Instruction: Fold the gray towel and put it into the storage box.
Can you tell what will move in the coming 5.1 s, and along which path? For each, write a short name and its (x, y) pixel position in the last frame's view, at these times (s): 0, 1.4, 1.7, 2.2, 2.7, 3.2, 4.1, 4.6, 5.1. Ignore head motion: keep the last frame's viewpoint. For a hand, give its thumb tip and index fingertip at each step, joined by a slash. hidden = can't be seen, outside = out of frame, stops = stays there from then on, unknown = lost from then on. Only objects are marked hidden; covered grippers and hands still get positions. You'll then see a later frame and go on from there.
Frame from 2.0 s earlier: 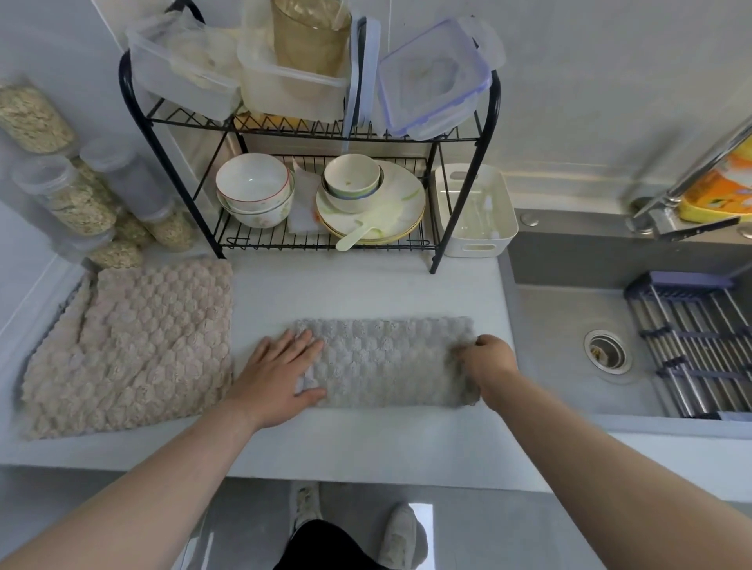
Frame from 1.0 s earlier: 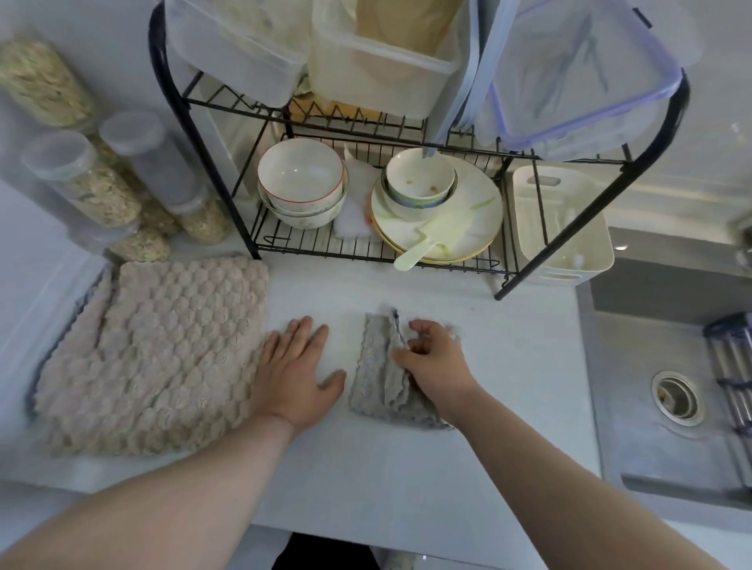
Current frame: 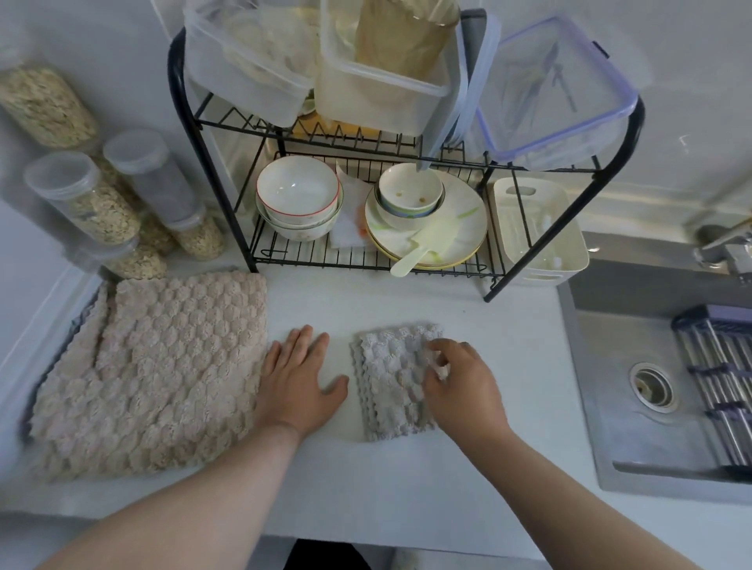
gray textured towel: (399, 381) (521, 447) (498, 401) (382, 331) outside hidden hidden hidden hidden
left hand: (340, 374)/(322, 328) (522, 452)/(480, 365) (473, 451)/(442, 313) (310, 254)/(360, 278) outside unknown
right hand: (429, 366)/(431, 341) (642, 435)/(590, 360) (575, 416)/(561, 320) (490, 291)/(428, 299) outside unknown

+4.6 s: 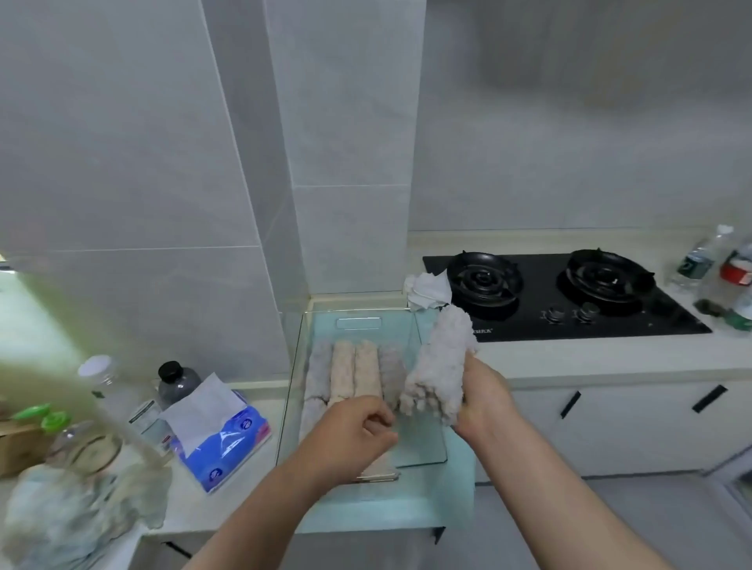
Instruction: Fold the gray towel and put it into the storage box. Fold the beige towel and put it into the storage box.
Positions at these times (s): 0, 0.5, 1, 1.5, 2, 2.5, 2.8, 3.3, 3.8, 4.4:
gray textured towel: (439, 364) (421, 379) (390, 449) (382, 459) (389, 442) (394, 437) (403, 434) (403, 434) (403, 434) hidden
left hand: (395, 432)/(395, 427) (366, 447)/(390, 437) (344, 448)/(368, 447) (343, 448)/(371, 449) (346, 448)/(383, 447) (351, 447)/(390, 448) (366, 421)/(393, 413) (313, 315)/(326, 311) (244, 483)/(261, 433) unknown
right hand: (451, 347)/(435, 353) (437, 368)/(444, 364) (401, 419)/(404, 421) (389, 420)/(390, 418) (387, 410)/(376, 420) (396, 404)/(384, 411) (389, 364)/(387, 377) (409, 314)/(404, 315) (427, 367)/(415, 368) unknown

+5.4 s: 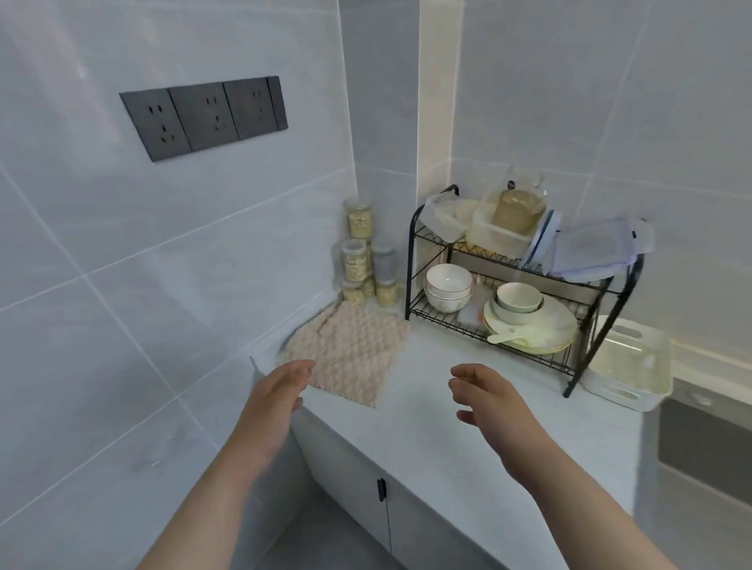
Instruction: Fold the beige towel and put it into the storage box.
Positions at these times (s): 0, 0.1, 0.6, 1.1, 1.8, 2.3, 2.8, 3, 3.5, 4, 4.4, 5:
beige textured towel: (350, 349) (350, 349) (350, 349) (356, 360) (349, 328) (475, 322) (473, 437) (471, 443) (481, 412) (482, 418) (479, 422) (504, 425)
left hand: (307, 365)/(317, 360) (308, 356)/(317, 351) (314, 307)/(325, 314) (330, 315)/(329, 312) (306, 292)/(308, 285) (416, 286)/(418, 281) (404, 438)/(400, 434) (397, 438)/(396, 438) (436, 363)/(425, 362) (448, 377)/(438, 374) (438, 374)/(431, 357) (446, 408)/(448, 382)
right hand: (453, 384)/(447, 371) (441, 363)/(437, 355) (399, 330)/(400, 332) (391, 317)/(392, 323) (409, 303)/(406, 306) (566, 323)/(564, 332) (530, 514)/(536, 518) (523, 520)/(534, 534) (568, 420)/(565, 427) (530, 420)/(539, 423) (556, 433)/(569, 421) (567, 436)/(572, 438)

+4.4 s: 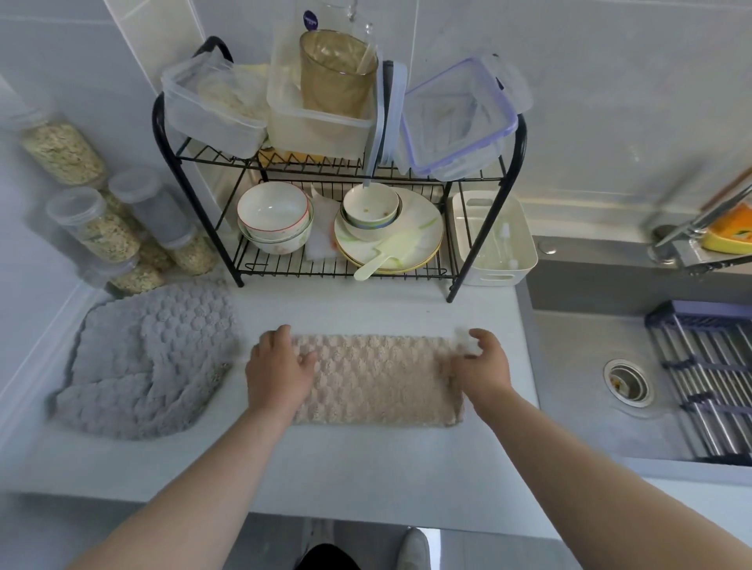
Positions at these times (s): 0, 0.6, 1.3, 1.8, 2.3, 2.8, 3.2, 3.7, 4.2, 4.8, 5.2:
beige textured towel: (378, 380) (405, 372) (358, 369) (357, 370) (369, 369) (372, 371) (405, 351) (403, 361) (336, 352) (584, 349) hidden
left hand: (312, 352)/(293, 332) (338, 394)/(327, 350) (340, 393)/(329, 350) (308, 377)/(307, 349) (329, 400)/(335, 357) (333, 384)/(324, 342) (373, 341)/(379, 331) (365, 342)/(367, 319) (305, 314)/(311, 319) (524, 358)/(545, 288) outside
right hand: (461, 361)/(468, 338) (474, 361)/(478, 359) (348, 368)/(353, 349) (400, 360)/(392, 355) (380, 379)/(402, 349) (407, 376)/(411, 364) (455, 295)/(425, 292) (446, 352)/(428, 315) (385, 305)/(387, 327) (628, 395)/(662, 354) unknown

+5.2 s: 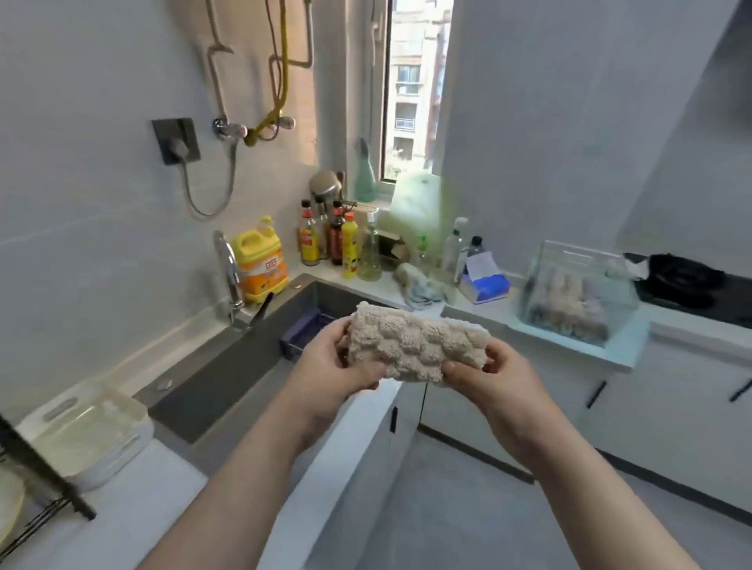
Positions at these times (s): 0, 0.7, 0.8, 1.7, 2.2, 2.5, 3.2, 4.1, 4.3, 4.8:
beige textured towel: (418, 344) (600, 297) (596, 280) (654, 245) (660, 258) (626, 260) (582, 287) (585, 281) (584, 285) (591, 285)
left hand: (388, 371)/(376, 322) (563, 305)/(577, 284) (562, 288)/(573, 272) (623, 264)/(626, 259) (609, 286)/(605, 293) (601, 293)/(585, 299) (576, 289)/(573, 294) (577, 290)/(575, 295) (577, 290)/(576, 295) (585, 290)/(585, 295)
right hand: (443, 373)/(440, 339) (619, 330)/(615, 310) (613, 310)/(609, 292) (662, 240)/(650, 238) (661, 260)/(656, 252) (638, 264)/(636, 257) (591, 291)/(588, 287) (593, 282)/(581, 277) (603, 282)/(582, 280) (598, 264)/(581, 279)

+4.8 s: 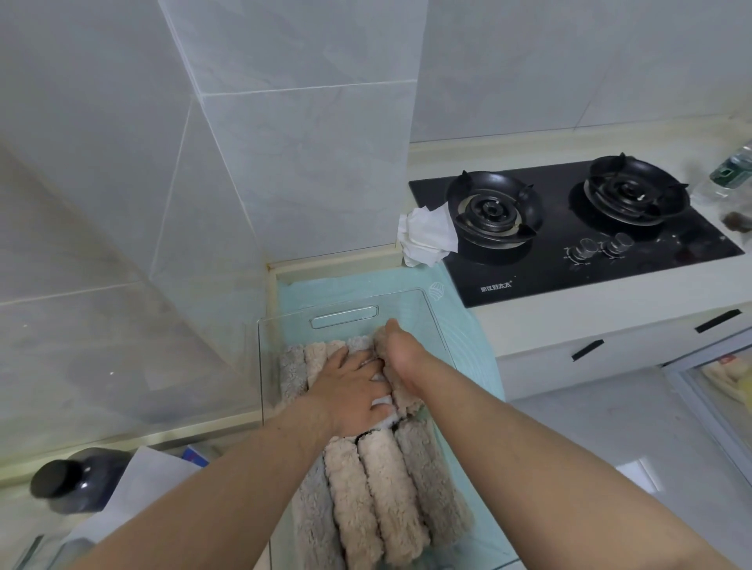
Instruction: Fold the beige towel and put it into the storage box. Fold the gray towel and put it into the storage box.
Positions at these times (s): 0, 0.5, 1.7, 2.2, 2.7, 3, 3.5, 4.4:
beige textured towel: (397, 382) (409, 386) (427, 381) (427, 381) hidden hidden hidden hidden
left hand: (392, 402)/(392, 385) (331, 407)/(332, 389) (297, 412)/(324, 402) unknown
right hand: (391, 318)/(374, 345) (389, 354)/(382, 363) (471, 326)/(448, 324) unknown

